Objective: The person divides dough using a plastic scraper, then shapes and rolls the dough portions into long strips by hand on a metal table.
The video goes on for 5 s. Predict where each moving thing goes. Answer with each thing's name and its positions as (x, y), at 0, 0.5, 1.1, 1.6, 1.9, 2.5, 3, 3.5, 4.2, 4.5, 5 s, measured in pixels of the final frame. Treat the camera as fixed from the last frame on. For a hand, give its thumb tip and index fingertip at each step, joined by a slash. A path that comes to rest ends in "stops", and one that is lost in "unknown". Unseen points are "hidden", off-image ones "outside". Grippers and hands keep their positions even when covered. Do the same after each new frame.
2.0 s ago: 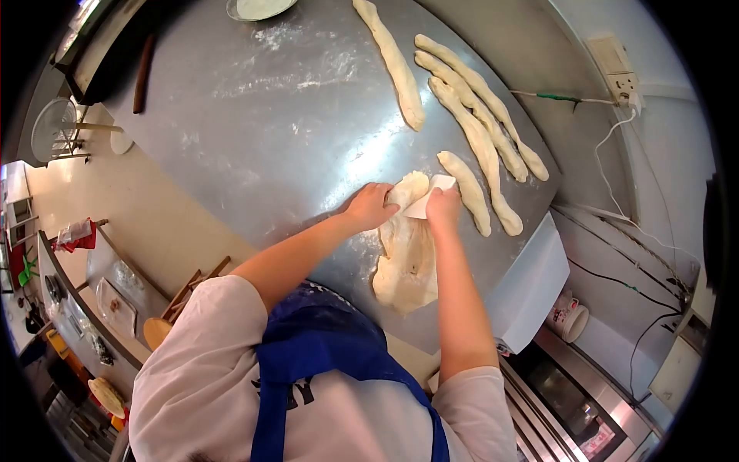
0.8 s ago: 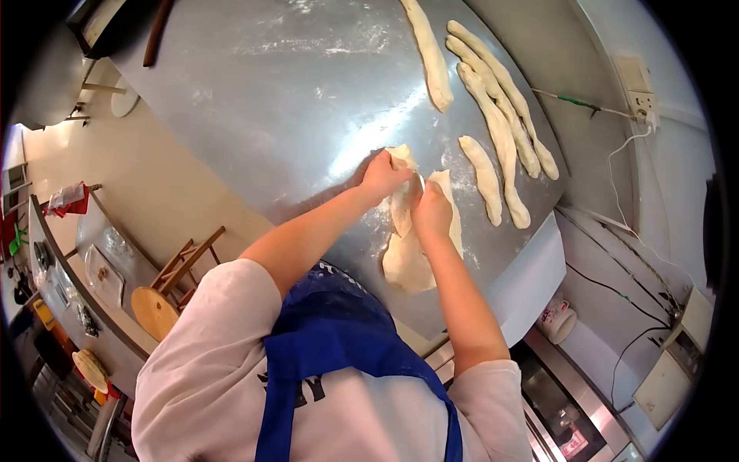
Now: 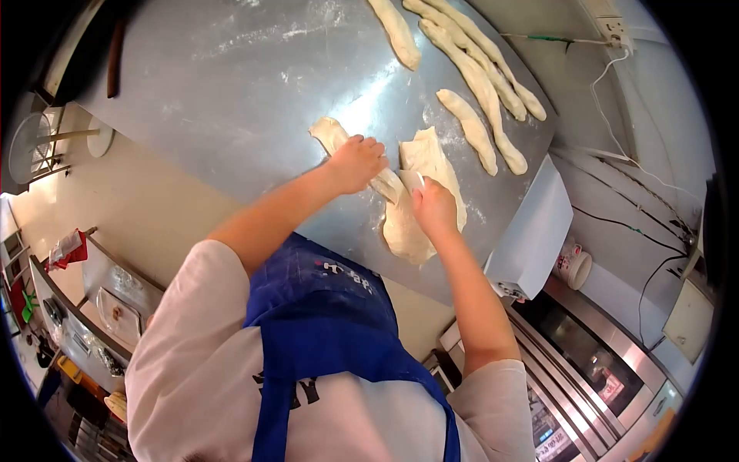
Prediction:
white plastic dough scraper: (412, 181) (391, 167) (387, 178) (412, 218) (400, 208) (399, 226) (449, 161) (465, 161) stops
long dough strip: (375, 173) (354, 181) (348, 181) (343, 196) (339, 201) (336, 199) (270, 158) (214, 102) (266, 79) (249, 74) (272, 71)
left hand: (364, 179)/(379, 166) (329, 172)/(344, 154) (367, 228)/(373, 223) (384, 252)/(389, 235) (390, 258)/(395, 246) (385, 268)/(397, 255) (190, 117)/(210, 92) (145, 58)/(155, 47) (186, 70)/(201, 46) (171, 54)/(189, 37) (185, 32)/(194, 30)
right hand: (417, 190)/(423, 186) (403, 180)/(412, 176) (393, 199)/(399, 191) (420, 248)/(422, 237) (409, 234)/(415, 224) (415, 252)/(422, 246) (464, 174)/(490, 168) (280, 118)/(291, 98) outside outside (257, 16)/(260, 17)

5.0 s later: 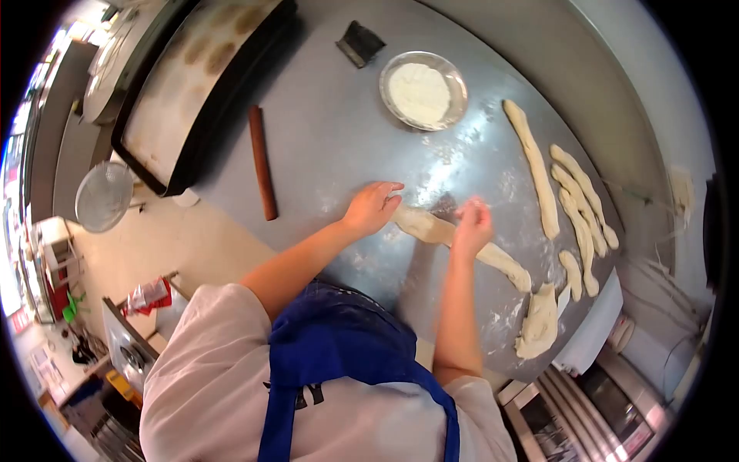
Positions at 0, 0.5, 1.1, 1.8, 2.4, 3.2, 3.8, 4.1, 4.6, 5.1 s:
long dough strip: (446, 233) (446, 233) (446, 233) (446, 233) (446, 233) (446, 233) (446, 233) (446, 233) (446, 233) (439, 260)
left hand: (397, 198)/(397, 188) (456, 259)/(460, 258) (442, 325)/(450, 310) outside/(398, 461) outside/(386, 461) outside (379, 427)/(410, 420) (365, 415)/(396, 407) (435, 310)/(457, 283) (386, 285)/(403, 254)
right hand: (469, 202)/(467, 199) (486, 267)/(487, 253) (429, 309)/(442, 292) (451, 357)/(452, 350) (433, 343)/(430, 339) (424, 309)/(430, 302) (403, 303)/(408, 292) (408, 306)/(415, 296) (451, 271)/(456, 262) (397, 272)/(410, 248)

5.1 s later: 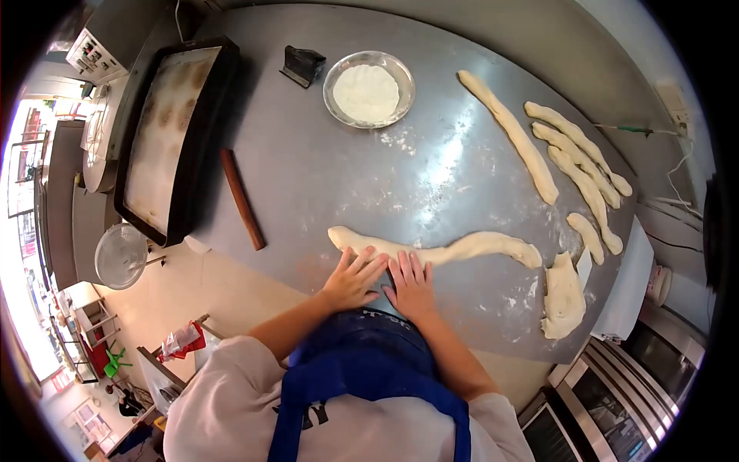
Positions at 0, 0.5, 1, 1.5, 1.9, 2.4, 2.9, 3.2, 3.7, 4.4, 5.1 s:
white plastic dough scraper: (584, 267) (584, 267) (584, 267) (584, 267) (584, 267) (584, 267) (584, 267) (584, 267) (578, 259) (575, 305) (577, 260)
long dough strip: (433, 254) (420, 230) (434, 254) (456, 237) (432, 271) (482, 152) (483, 149) (493, 155) (500, 170) stops
left hand: (379, 291)/(387, 256) (363, 234)/(369, 200) (434, 262)/(442, 232) (459, 226)/(451, 193) (354, 254)/(350, 225) (410, 80)/(421, 72) (433, 72)/(447, 59) (439, 215)/(462, 201) (500, 325)/(503, 307) (562, 307)/(560, 292) (560, 288)/(557, 262)
right hand: (385, 276)/(392, 249) (413, 239)/(425, 210) (497, 246)/(513, 226) (526, 234)/(550, 219) (488, 305)/(507, 280) (507, 223)/(523, 210) (523, 239)/(538, 230) (557, 239)/(566, 233) (588, 261)/(590, 260) (584, 307)/(581, 297) (579, 262)/(581, 259)

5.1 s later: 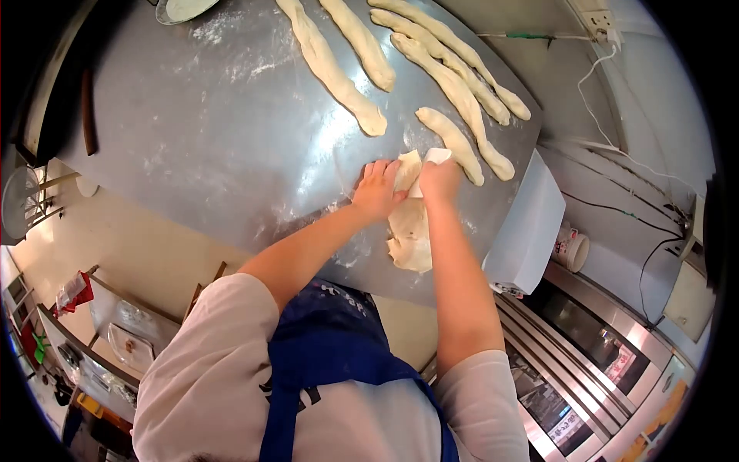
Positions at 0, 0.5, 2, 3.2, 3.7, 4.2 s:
white plastic dough scraper: (433, 164) (413, 143) (408, 208) (400, 236) (411, 253) (461, 218)
long dough strip: (406, 179) (390, 183) (360, 215) (356, 258) (359, 262) (296, 260)
left hand: (404, 194)/(397, 160) (396, 195)/(371, 162) (385, 236)/(393, 228) (392, 279)/(396, 267) (400, 288)/(408, 271) (264, 252)/(266, 214)
right hand: (433, 163)/(439, 162) (412, 155)/(420, 153) (412, 226)/(417, 214) (409, 249)/(418, 242) (419, 266)/(424, 258) (479, 221)/(484, 214)

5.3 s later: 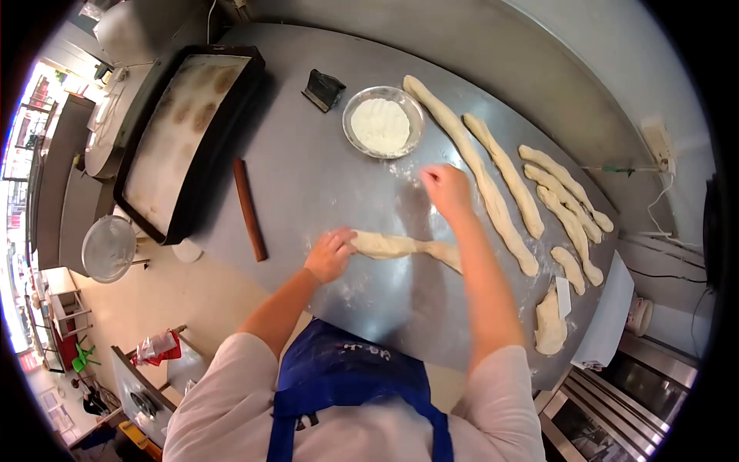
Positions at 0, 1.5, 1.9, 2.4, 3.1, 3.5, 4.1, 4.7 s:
long dough strip: (410, 246) (417, 250) (438, 248) (423, 268) (412, 239) (407, 282) (441, 318) (506, 368)
left hand: (347, 251)/(352, 247) (457, 289)/(471, 265) (478, 246)/(473, 218) (413, 244)/(408, 216) (364, 234)/(363, 199) (345, 284)/(346, 246) (411, 314)/(425, 301) (493, 362)/(506, 351)
right hand: (423, 174)/(425, 175) (471, 282)/(478, 270) (504, 245)/(529, 232) (462, 271)/(477, 255) (398, 244)/(405, 223) (406, 302)/(424, 279) (488, 356)/(498, 343) (573, 321)/(575, 317)

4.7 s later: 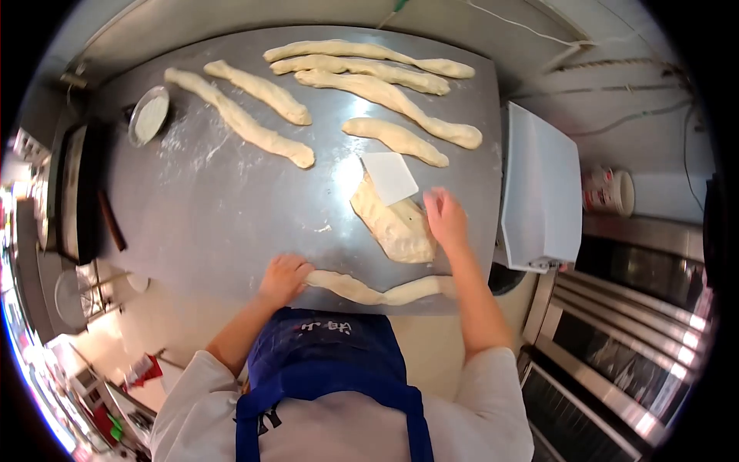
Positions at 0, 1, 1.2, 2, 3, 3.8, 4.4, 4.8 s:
white plastic dough scraper: (389, 177) (362, 185) (357, 187) (373, 218) (392, 255) (405, 240) (442, 199) (395, 204)
short thick dough strip: hidden (361, 212) (357, 211) (369, 242) (373, 286) (409, 310) (316, 303) (183, 229)
left hand: (306, 286)/(313, 269) (370, 218)/(349, 186) (367, 219)/(347, 187) (368, 232)/(361, 227) (381, 296)/(367, 282) (414, 329)/(405, 314) (332, 314)/(311, 279) (147, 237)/(143, 212)
right hand: (422, 202)/(432, 197) (370, 195)/(372, 187) (366, 197)/(369, 191) (383, 218)/(379, 204) (406, 251)/(406, 249) (411, 242)/(411, 225) (411, 217)/(421, 180) (250, 234)/(240, 207)

